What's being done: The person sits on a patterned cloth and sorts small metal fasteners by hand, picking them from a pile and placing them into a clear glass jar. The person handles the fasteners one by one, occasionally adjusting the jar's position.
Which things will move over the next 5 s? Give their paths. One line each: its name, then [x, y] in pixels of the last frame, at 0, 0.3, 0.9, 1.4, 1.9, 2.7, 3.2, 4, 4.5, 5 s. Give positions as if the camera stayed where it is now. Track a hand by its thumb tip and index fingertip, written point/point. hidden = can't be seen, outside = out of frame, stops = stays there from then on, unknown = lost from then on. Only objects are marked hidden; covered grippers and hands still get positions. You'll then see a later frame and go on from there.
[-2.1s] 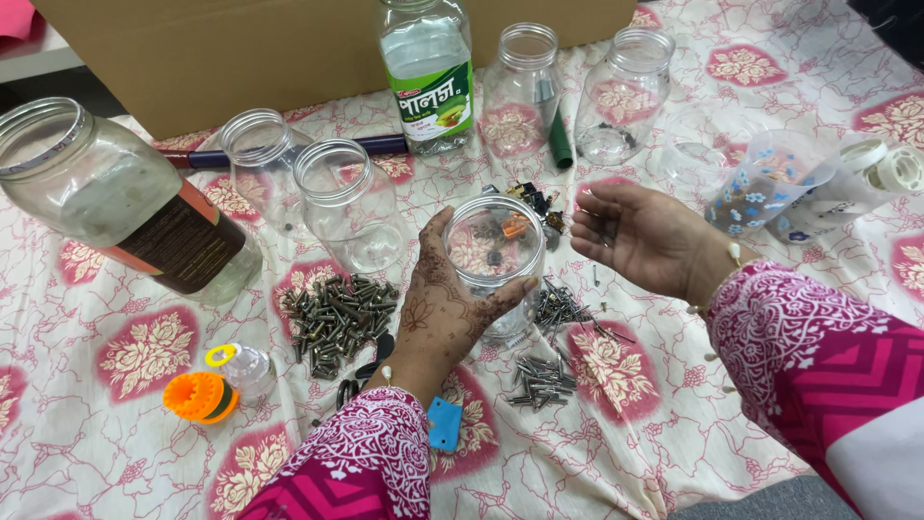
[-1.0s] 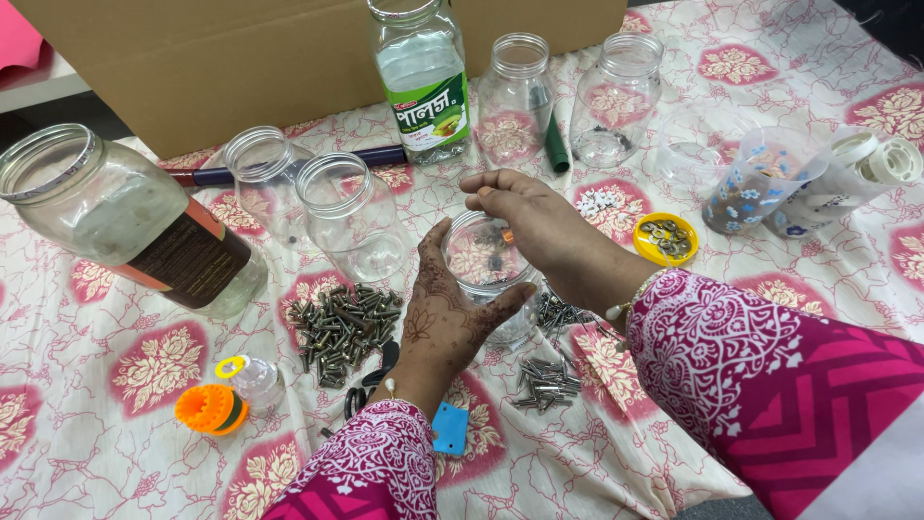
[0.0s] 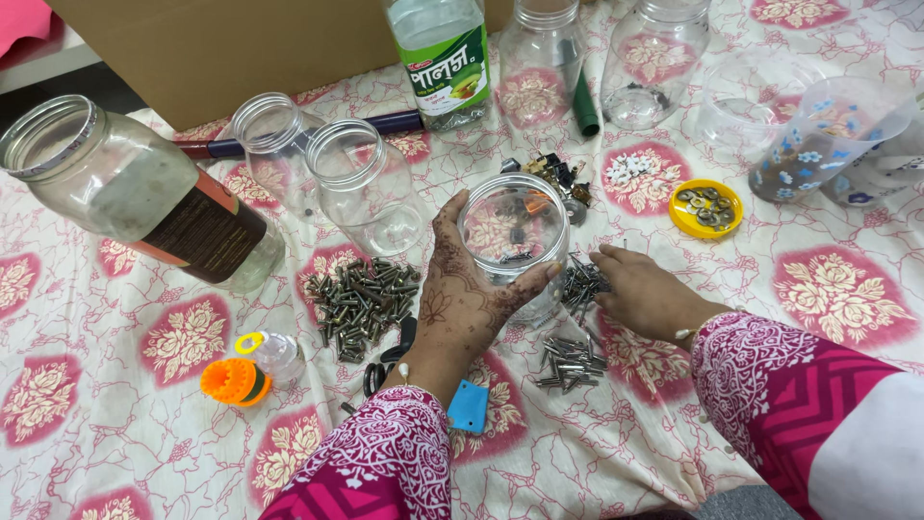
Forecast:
small bunch of metal fasteners: hidden hidden [596, 281] [609, 270] [620, 258] [617, 243] [556, 165] hidden hidden hidden
right hand: [599, 301]/[594, 250] [604, 311]/[585, 268] [604, 295]/[600, 280] [619, 269]/[610, 263] [631, 250]/[619, 248] [637, 217]/[596, 219] [570, 138]/[539, 139] [507, 179]/[476, 167] [612, 217]/[598, 204] [603, 316]/[578, 275]

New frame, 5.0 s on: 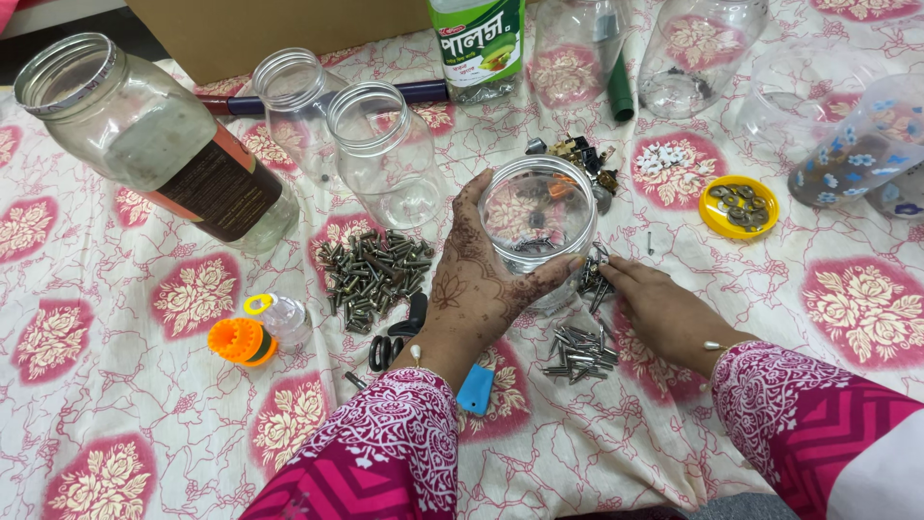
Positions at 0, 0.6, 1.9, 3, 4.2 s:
small bunch of metal fasteners: hidden [619, 282] [669, 185] hidden hidden
right hand: [628, 309]/[605, 264] [628, 293]/[624, 284] [681, 128]/[690, 162] [527, 168]/[503, 159] [613, 298]/[617, 249]

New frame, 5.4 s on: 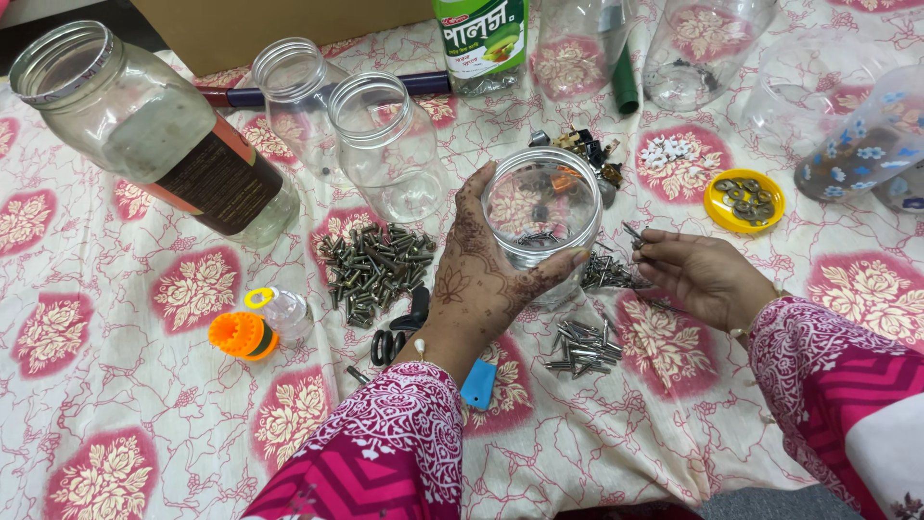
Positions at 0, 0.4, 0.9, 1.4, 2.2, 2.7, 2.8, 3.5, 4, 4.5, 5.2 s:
small bunch of metal fasteners: [635, 238] [673, 250] [660, 251] [666, 237] hidden hidden hidden hidden hidden hidden hidden
small bunch of metal fasteners: hidden hidden hidden hidden hidden hidden hidden [615, 269] [608, 274] [634, 261] [682, 256]
right hand: [651, 247]/[640, 239] [664, 224]/[674, 240] [661, 229]/[644, 233] [681, 209]/[649, 211] [577, 117]/[533, 113] [675, 190]/[660, 161] [660, 220]/[644, 199] [620, 266]/[629, 261] [618, 287]/[618, 268] [644, 264]/[633, 250] [697, 223]/[663, 227]

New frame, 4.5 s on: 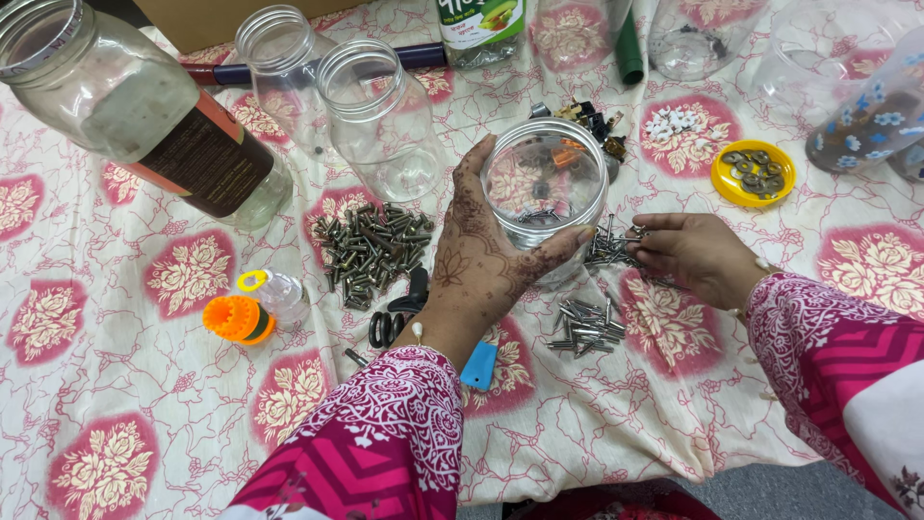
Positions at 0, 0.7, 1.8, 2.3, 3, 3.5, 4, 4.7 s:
clear open jar: [546, 204] [548, 204] [547, 206] [548, 208] [546, 196] [535, 187] [538, 193] [557, 196]
small bunch of metal fasteners: [635, 237] [686, 230] hidden hidden hidden hidden hidden hidden
small bunch of metal fasteners: hidden hidden hidden hidden [600, 246] [627, 245] [643, 220] [665, 216]
left hand: [586, 241]/[483, 141] [587, 240]/[484, 139] [591, 240]/[486, 142] [589, 243]/[484, 142] [595, 221]/[481, 138] [583, 196]/[465, 118] [588, 205]/[472, 120] [604, 220]/[493, 126]
right hand: [646, 240]/[635, 225] [701, 195]/[666, 201] [552, 114]/[528, 94] [664, 131]/[648, 101] [614, 267]/[605, 233] [627, 257]/[624, 244] [658, 216]/[643, 208] [672, 196]/[665, 202]

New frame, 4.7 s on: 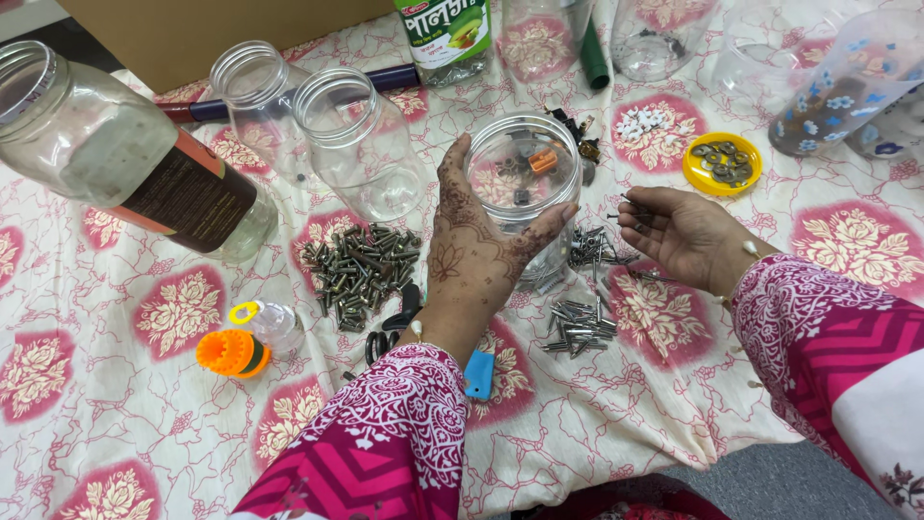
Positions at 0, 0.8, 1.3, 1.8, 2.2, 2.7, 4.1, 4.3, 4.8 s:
small bunch of metal fasteners: [635, 212] [515, 136] hidden hidden hidden hidden hidden hidden hidden
small bunch of metal fasteners: hidden hidden hidden hidden hidden [610, 263] [635, 221] [629, 212] hidden
right hand: [640, 192]/[634, 199] [521, 158]/[510, 143] [505, 177]/[492, 166] [644, 203]/[638, 186] [619, 277]/[614, 222] [639, 278]/[617, 261] [641, 225]/[620, 205] [638, 205]/[617, 191] [519, 151]/[493, 139]

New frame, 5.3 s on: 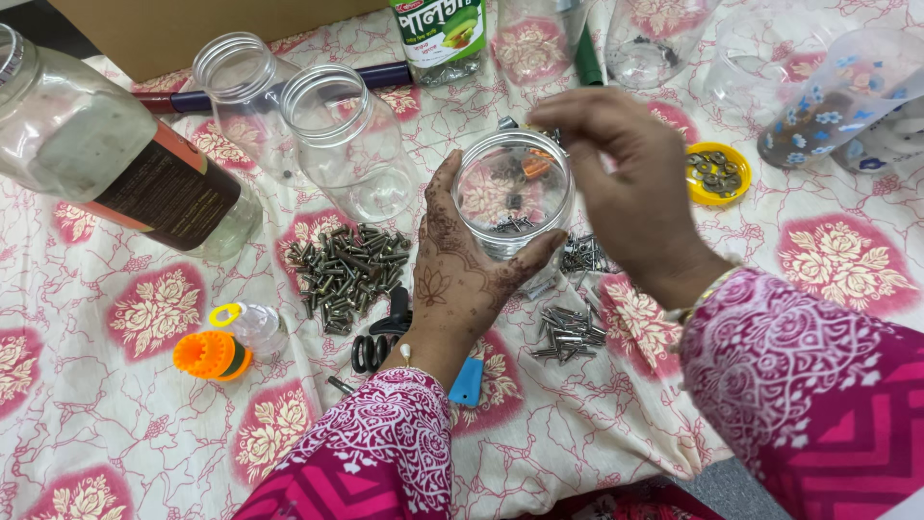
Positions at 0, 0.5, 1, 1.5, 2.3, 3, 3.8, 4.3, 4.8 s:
few thin metal nails: [645, 289] [645, 289] [645, 289] [645, 289] [645, 289] [655, 279] [673, 260] [687, 245] [575, 160]
left hand: [561, 246]/[446, 158] [568, 242]/[451, 150] [573, 228]/[454, 141] [674, 230]/[668, 170] [637, 297]/[640, 280] [661, 316]/[668, 290] [652, 302]/[653, 284] [673, 262]/[671, 246] [546, 165]/[549, 148]
right hand: [573, 141]/[543, 129] [657, 258]/[636, 235] [666, 238]/[657, 246] [651, 298]/[651, 278] [687, 245]/[687, 251] [712, 251]/[699, 245] [709, 255]/[695, 254] [683, 225]/[661, 225] [586, 115]/[557, 124]

